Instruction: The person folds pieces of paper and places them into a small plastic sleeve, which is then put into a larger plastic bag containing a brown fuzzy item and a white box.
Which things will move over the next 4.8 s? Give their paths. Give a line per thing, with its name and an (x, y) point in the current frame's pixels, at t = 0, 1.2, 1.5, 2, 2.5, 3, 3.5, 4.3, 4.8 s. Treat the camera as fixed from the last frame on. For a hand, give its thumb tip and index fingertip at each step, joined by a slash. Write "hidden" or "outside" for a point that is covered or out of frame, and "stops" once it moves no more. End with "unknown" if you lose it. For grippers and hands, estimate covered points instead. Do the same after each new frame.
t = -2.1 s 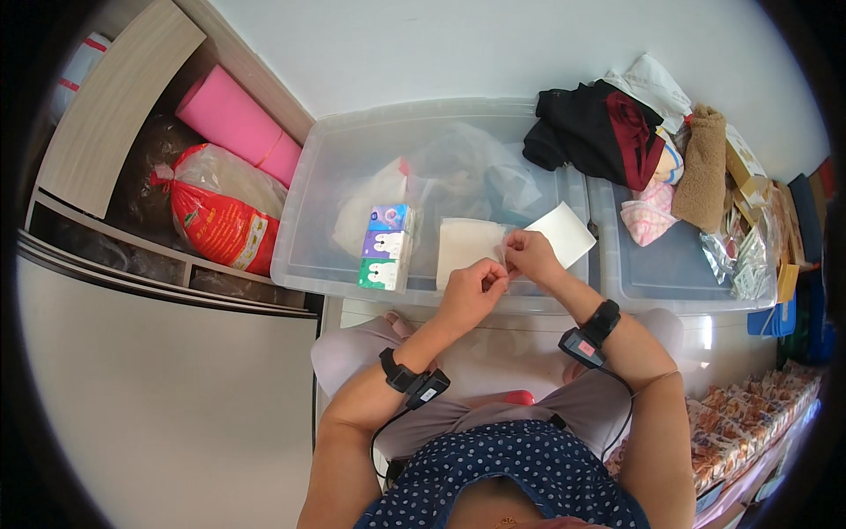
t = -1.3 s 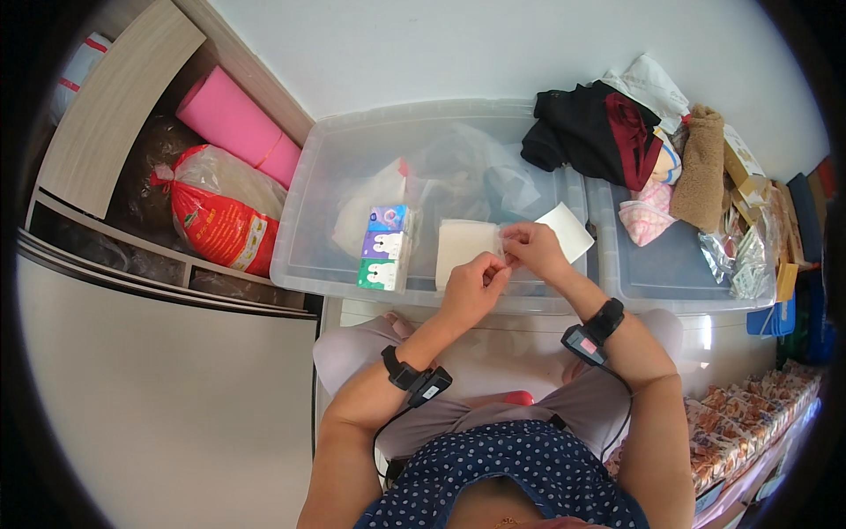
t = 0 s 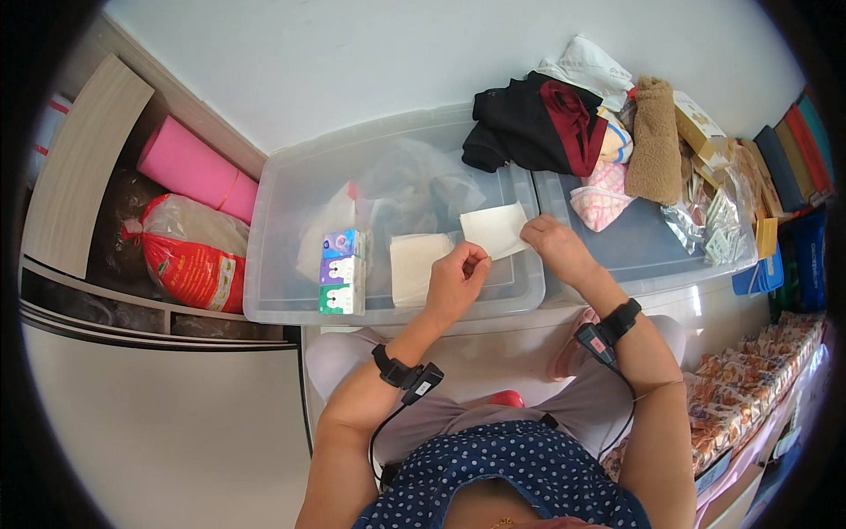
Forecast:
white folded tissue: (496, 230) (492, 243) (493, 241) (487, 244) (491, 245) (503, 269) (473, 268) (459, 259) (434, 264)
left hand: (486, 262)/(483, 261) (454, 233)/(458, 228) (462, 238)/(481, 237) (472, 246)/(464, 232) (459, 240)/(453, 235) (456, 279)/(446, 276) (449, 286)/(438, 291) (454, 295)/(446, 300) (460, 294)/(454, 295)
right hand: (537, 247)/(529, 240) (525, 228)/(516, 229) (527, 229)/(516, 230) (507, 236)/(502, 225) (512, 231)/(509, 212) (514, 255)/(502, 247) (483, 259)/(471, 252) (476, 246)/(467, 239) (455, 267)/(449, 249)

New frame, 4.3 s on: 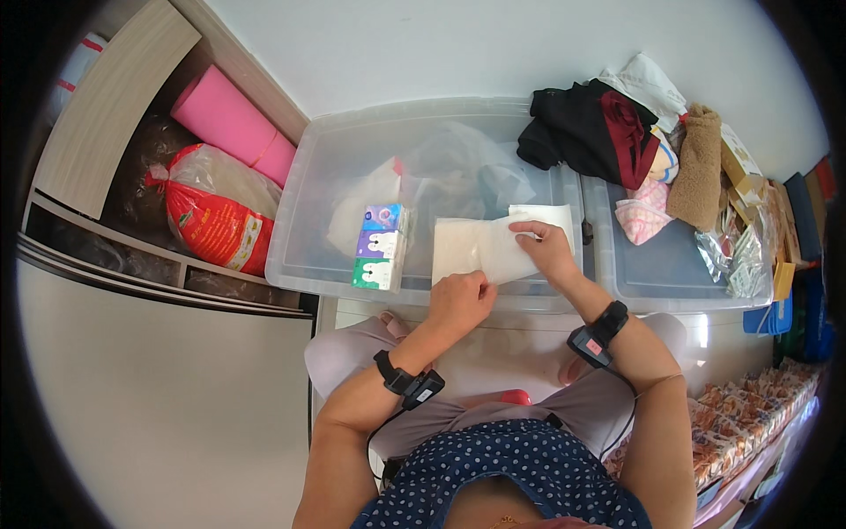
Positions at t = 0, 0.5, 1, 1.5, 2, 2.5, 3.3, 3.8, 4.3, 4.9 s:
white folded tissue: (502, 250) (479, 252) (475, 252) hidden hidden hidden hidden hidden hidden hidden
white folded tissue: (546, 220) (546, 220) (546, 220) (546, 220) (546, 220) (546, 220) (546, 220) (546, 220) (556, 223) (572, 212)
left hand: (492, 286)/(483, 290) (500, 285)/(493, 285) (505, 288)/(499, 286) (498, 278)/(487, 269) (500, 270)/(499, 264) (494, 254)/(492, 251) (529, 253)/(529, 246) (531, 252)/(530, 245) (530, 249)/(529, 242) (524, 245)/(521, 233)
right hand: (518, 240)/(509, 232) (496, 258)/(492, 239) (500, 248)/(504, 234) (499, 246)/(500, 237) (495, 245)/(497, 237) (510, 235)/(510, 230) (570, 258)/(555, 236) (565, 267)/(556, 241) (570, 250)/(566, 243) (580, 231)/(581, 228)

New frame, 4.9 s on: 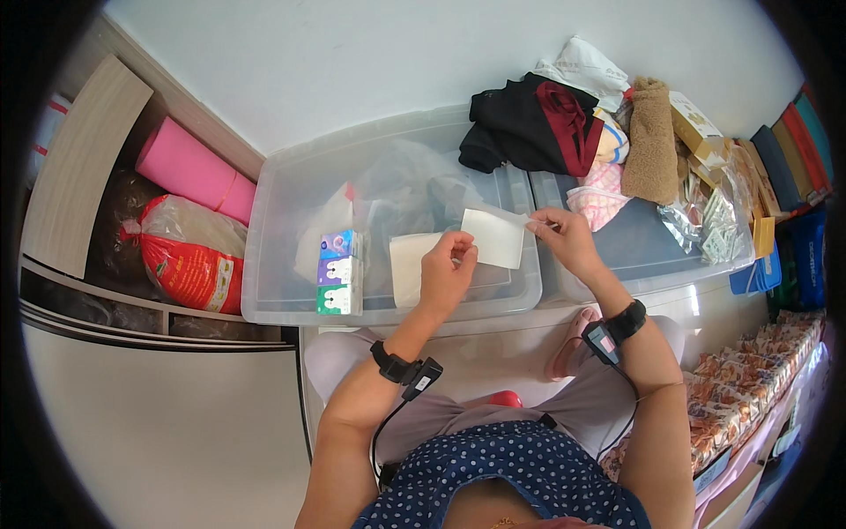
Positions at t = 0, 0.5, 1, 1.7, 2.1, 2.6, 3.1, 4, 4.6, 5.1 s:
white folded tissue: (498, 214) (499, 222) (519, 206) (504, 208) (488, 234) (492, 241) (489, 235) (487, 249) (496, 234) (490, 256)
white folded tissue: (493, 242) (493, 242) (490, 248) (506, 255) (505, 271) stops
left hand: (475, 251)/(471, 240) (475, 241)/(476, 230) (507, 287)/(499, 269) (500, 266)/(496, 258) (494, 259)/(496, 250) (479, 247)/(477, 237) (466, 238)/(462, 231) (473, 239)/(455, 212) (478, 244)/(478, 239) (481, 258)/(477, 248)
right hand: (531, 228)/(533, 225) (517, 239)/(511, 237) (531, 220)/(526, 218) (528, 229)/(528, 219) (518, 244)/(512, 220) (519, 250)/(515, 212) (520, 253)/(522, 238) (497, 246)/(494, 219) (516, 221)/(525, 194) (509, 253)/(507, 242)

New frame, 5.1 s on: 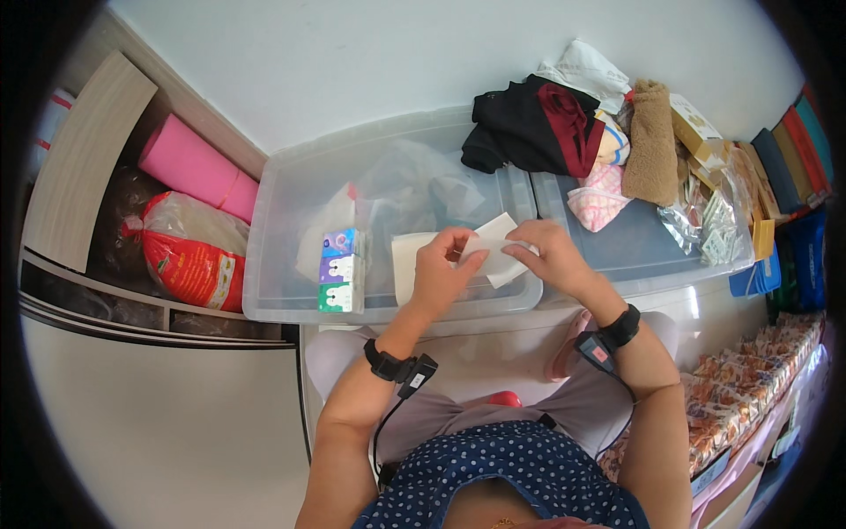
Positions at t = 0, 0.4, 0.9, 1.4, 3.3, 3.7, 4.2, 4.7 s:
white folded tissue: (492, 254) (491, 253) (505, 248) (490, 261) (464, 258) (456, 263) (441, 264) (429, 265)
left hand: (483, 256)/(479, 247) (472, 244)/(470, 238) (456, 241)/(438, 237) (453, 273)/(445, 273) (455, 296)/(448, 299) (458, 295)/(450, 299) unknown
right hand: (510, 252)/(509, 241) (509, 247)/(508, 241) (520, 239)/(519, 239) (497, 258)/(495, 256) (478, 247)/(477, 248) (475, 256)/(478, 256) (466, 260)/(472, 267) (453, 259)/(457, 260)

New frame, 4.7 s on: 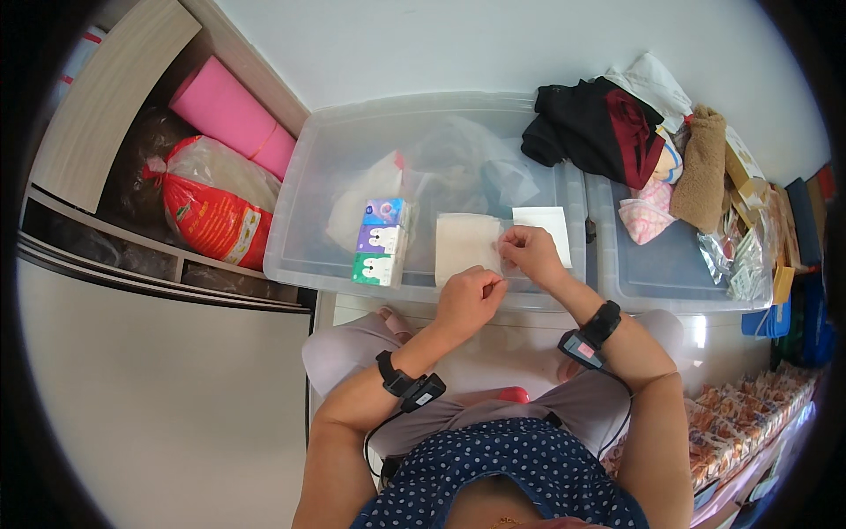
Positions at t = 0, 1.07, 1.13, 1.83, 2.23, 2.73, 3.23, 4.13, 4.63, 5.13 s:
white folded tissue: (543, 227) (543, 227) (548, 238) (563, 242) (578, 228) (588, 241) (590, 245) (584, 234) (578, 251) (572, 251)
left hand: (503, 285)/(496, 285) (511, 263)/(505, 263) (514, 262)/(507, 262) (526, 247)/(523, 236) (533, 271)/(536, 257) (537, 260)/(531, 255) (534, 235)/(528, 229) (534, 242)/(529, 234) (536, 256)/(535, 242) (532, 254)/(528, 241)
right hand: (498, 246)/(501, 249) (553, 271)/(549, 241) (555, 269)/(551, 246) (565, 248)/(568, 243) (580, 231)/(582, 230) (577, 229)/(576, 228) (572, 231)/(577, 196) (571, 236)/(576, 207) (559, 255)/(563, 236) (554, 258)/(563, 227)

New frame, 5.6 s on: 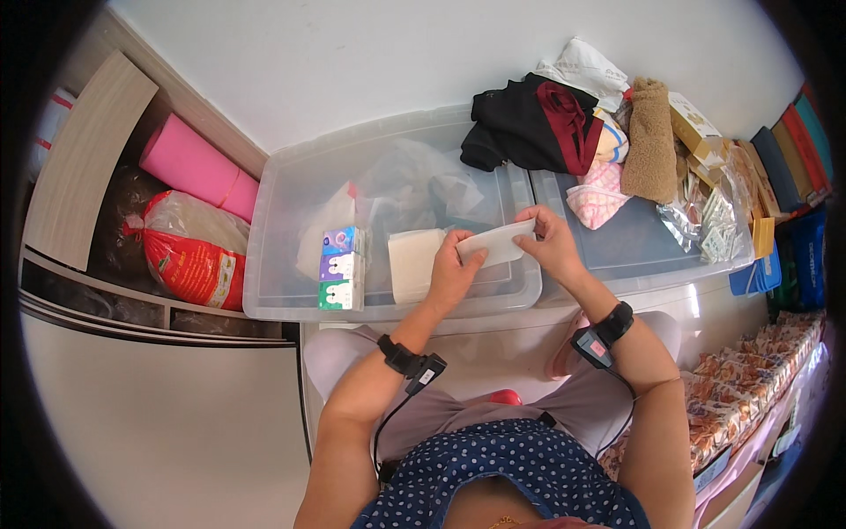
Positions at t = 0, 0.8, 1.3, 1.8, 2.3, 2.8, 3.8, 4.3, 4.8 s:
white folded tissue: (497, 245) (489, 248) (487, 246) (496, 253) (485, 245) (487, 247) (501, 261) (506, 265) (487, 271)
left hand: (482, 253)/(476, 241) (482, 251)/(482, 239) (484, 249)/(485, 241) (479, 247)/(481, 239) (478, 244)/(481, 235) (475, 242)/(481, 236) (485, 259)/(486, 251) (478, 279)/(453, 277) (455, 279)/(448, 280)
right hand: (514, 246)/(517, 219) (510, 254)/(503, 216) (514, 246)/(521, 200) (514, 242)/(514, 232) (513, 237)/(511, 229) (514, 233)/(513, 236) (508, 247)/(505, 235) (510, 251)/(510, 251) (487, 259)/(485, 260)

